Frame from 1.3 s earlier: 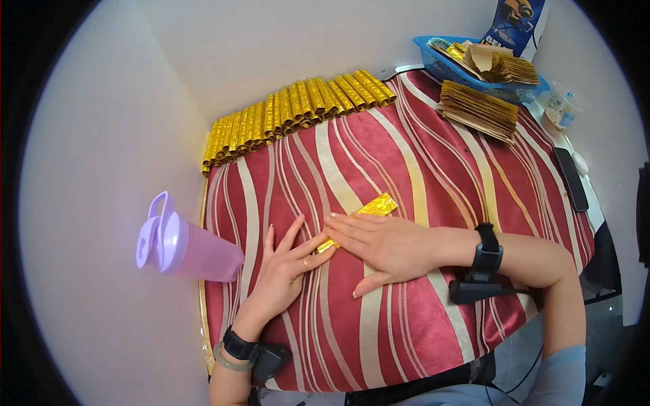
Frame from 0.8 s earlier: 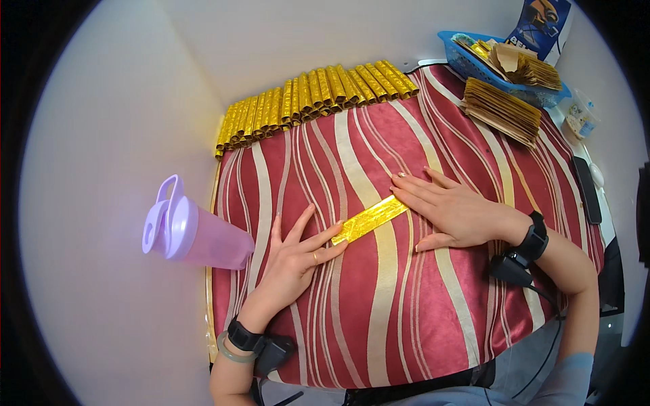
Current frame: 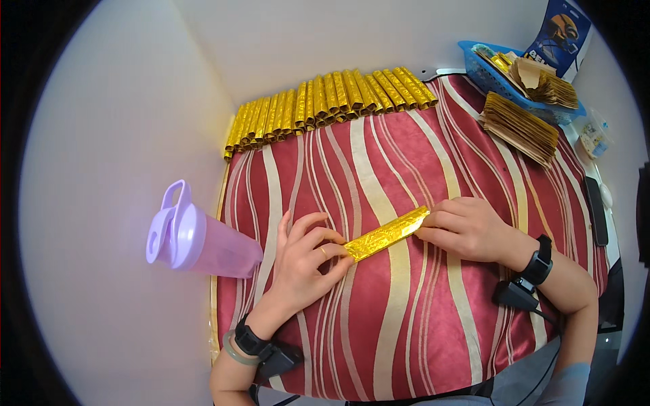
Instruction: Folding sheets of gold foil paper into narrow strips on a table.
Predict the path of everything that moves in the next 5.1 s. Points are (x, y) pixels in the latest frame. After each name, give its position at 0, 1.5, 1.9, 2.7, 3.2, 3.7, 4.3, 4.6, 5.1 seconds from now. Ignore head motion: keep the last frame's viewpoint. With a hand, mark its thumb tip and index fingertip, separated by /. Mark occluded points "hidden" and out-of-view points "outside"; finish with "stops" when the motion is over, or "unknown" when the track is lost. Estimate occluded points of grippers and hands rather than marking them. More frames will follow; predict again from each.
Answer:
left hand: (346, 262)/(342, 255) (345, 250)/(340, 244) (360, 278)/(362, 270) (358, 275)/(354, 272) (361, 271)/(354, 268) (359, 267)/(351, 265) (364, 275)/(385, 255) (370, 274)/(398, 248) (345, 290)/(368, 266)
right hand: (434, 239)/(424, 231) (427, 239)/(406, 224) (432, 249)/(416, 237) (425, 249)/(425, 238) (425, 237)/(433, 221) (424, 233)/(434, 218) (436, 241)/(427, 224) (436, 258)/(409, 232) (449, 255)/(433, 223)

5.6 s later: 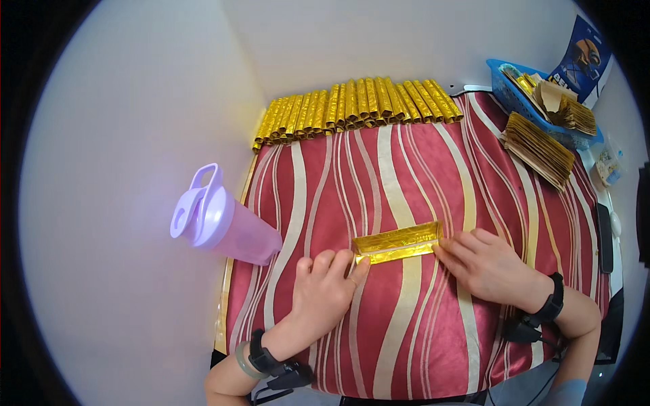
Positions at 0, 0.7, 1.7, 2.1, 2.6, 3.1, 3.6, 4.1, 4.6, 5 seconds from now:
gold foil paper strip: (397, 244) (413, 269) (406, 267) (404, 264) (404, 264) (405, 263) (401, 265) (403, 263) stops
left hand: (349, 278)/(366, 262) (411, 268)/(424, 239) (368, 296)/(368, 286) (371, 302)/(369, 293) (369, 291)/(363, 290) (364, 294)/(386, 278) (362, 295)/(384, 281) (374, 293)/(382, 286) (368, 277)/(364, 272) (370, 279)/(366, 270)
right hand: (461, 268)/(444, 241) (459, 234)/(441, 221) (447, 254)/(443, 242) (445, 256)/(447, 245) (439, 250)/(447, 241) (439, 250)/(440, 234) (441, 285)/(421, 252) (447, 261)/(432, 247) (435, 238)/(433, 230) (437, 244)/(434, 236)

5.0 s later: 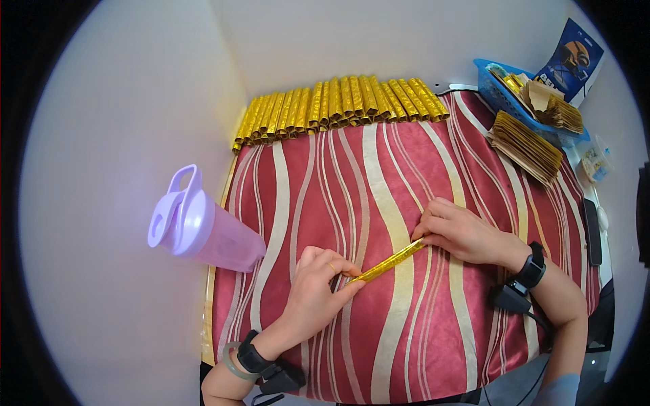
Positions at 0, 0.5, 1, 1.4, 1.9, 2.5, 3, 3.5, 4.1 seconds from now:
left hand: (357, 283)/(353, 274) (361, 278)/(367, 269) (365, 267)/(392, 255) (360, 273)/(390, 254) (328, 291)/(357, 273) (315, 296)/(354, 281) (310, 295)/(351, 285) (377, 266)/(372, 255) (398, 260)/(394, 246)
right hand: (424, 245)/(421, 237) (426, 251)/(407, 239) (422, 257)/(402, 241) (420, 269)/(399, 234) (421, 278)/(401, 232) (390, 318)/(373, 252) (421, 296)/(406, 230) (420, 259)/(408, 224) (405, 238)/(404, 224)

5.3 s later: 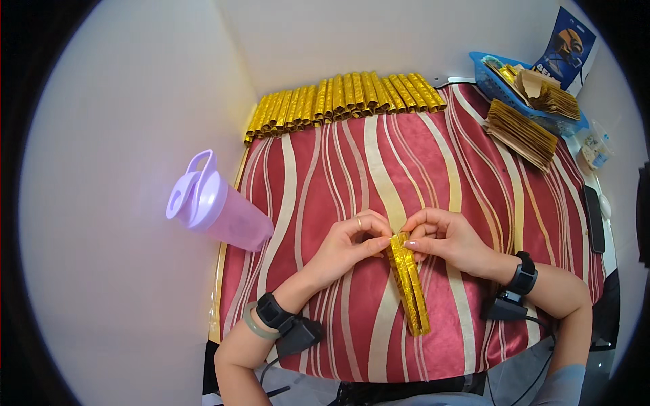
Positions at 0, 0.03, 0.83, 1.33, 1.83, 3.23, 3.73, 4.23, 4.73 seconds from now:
gold foil paper strip: (409, 283) (409, 283) (406, 288) (400, 293) (390, 198) (386, 193) (391, 256) (400, 305) (397, 313)
left hand: (387, 241)/(390, 241) (387, 241)/(390, 241) (390, 246)/(389, 247) (395, 247)/(390, 244) (327, 199)/(329, 197) (336, 197)/(330, 190) (356, 217)/(359, 211) (391, 257)/(392, 244) (396, 256)/(396, 249)
right hand: (408, 241)/(401, 232) (408, 241)/(401, 231) (408, 247)/(399, 236) (406, 250)/(397, 242) (428, 194)/(435, 194) (430, 199)/(432, 202) (425, 209)/(418, 209) (412, 254)/(410, 253) (415, 264)/(412, 260)

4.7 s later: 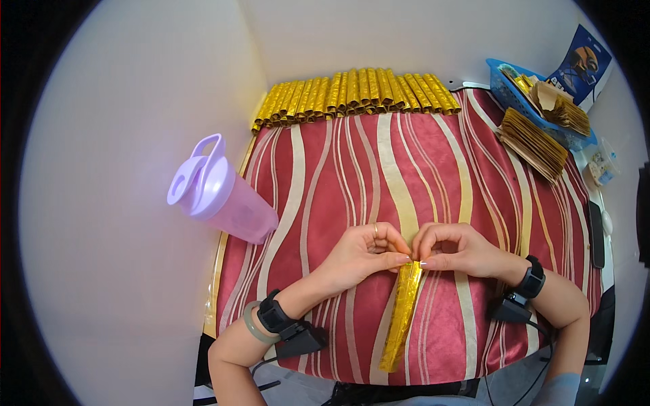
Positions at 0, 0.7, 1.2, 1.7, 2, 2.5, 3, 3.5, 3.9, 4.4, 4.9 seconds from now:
gold foil paper strip: (402, 316) (398, 317) (391, 316) (386, 316) stops
left hand: (405, 258)/(404, 251) (405, 261)/(404, 255) (408, 264)/(406, 259) (411, 269)/(410, 264) (412, 269)/(412, 266) (410, 272)/(410, 268) (405, 257)/(404, 251) (407, 262)/(408, 255) (409, 265)/(409, 257) (400, 252)/(400, 246) (406, 260)/(405, 253)
right hand: (424, 267)/(421, 262) (423, 273)/(424, 271) (421, 279)/(423, 276) (421, 284)/(418, 281) (421, 287)/(418, 283) (420, 287)/(419, 285) (423, 271)/(418, 271) (423, 279)/(419, 278) (421, 281)/(417, 279) (422, 269)/(417, 266) (420, 272)/(420, 271)

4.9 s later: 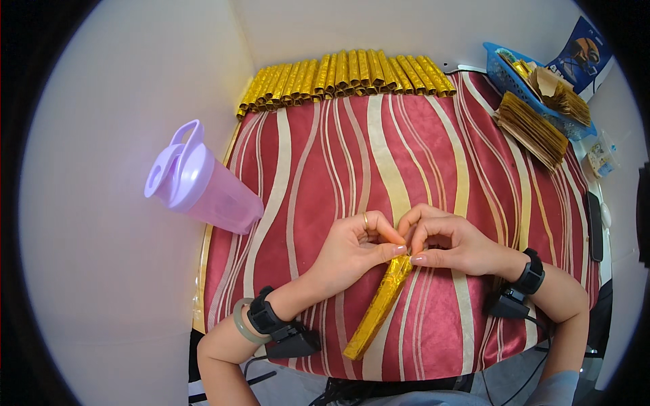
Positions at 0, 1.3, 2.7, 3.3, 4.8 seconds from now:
gold foil paper strip: (380, 307) (403, 232) (410, 197) (407, 187) (440, 73)
left hand: (400, 249)/(399, 242) (405, 254)/(412, 201) (372, 222)/(378, 206) (360, 208)/(363, 190) (472, 193)/(462, 178)
right hand: (415, 263)/(415, 261) (426, 213)/(425, 209) (442, 199)/(442, 187) (448, 189)/(446, 179) (451, 77)/(449, 68)

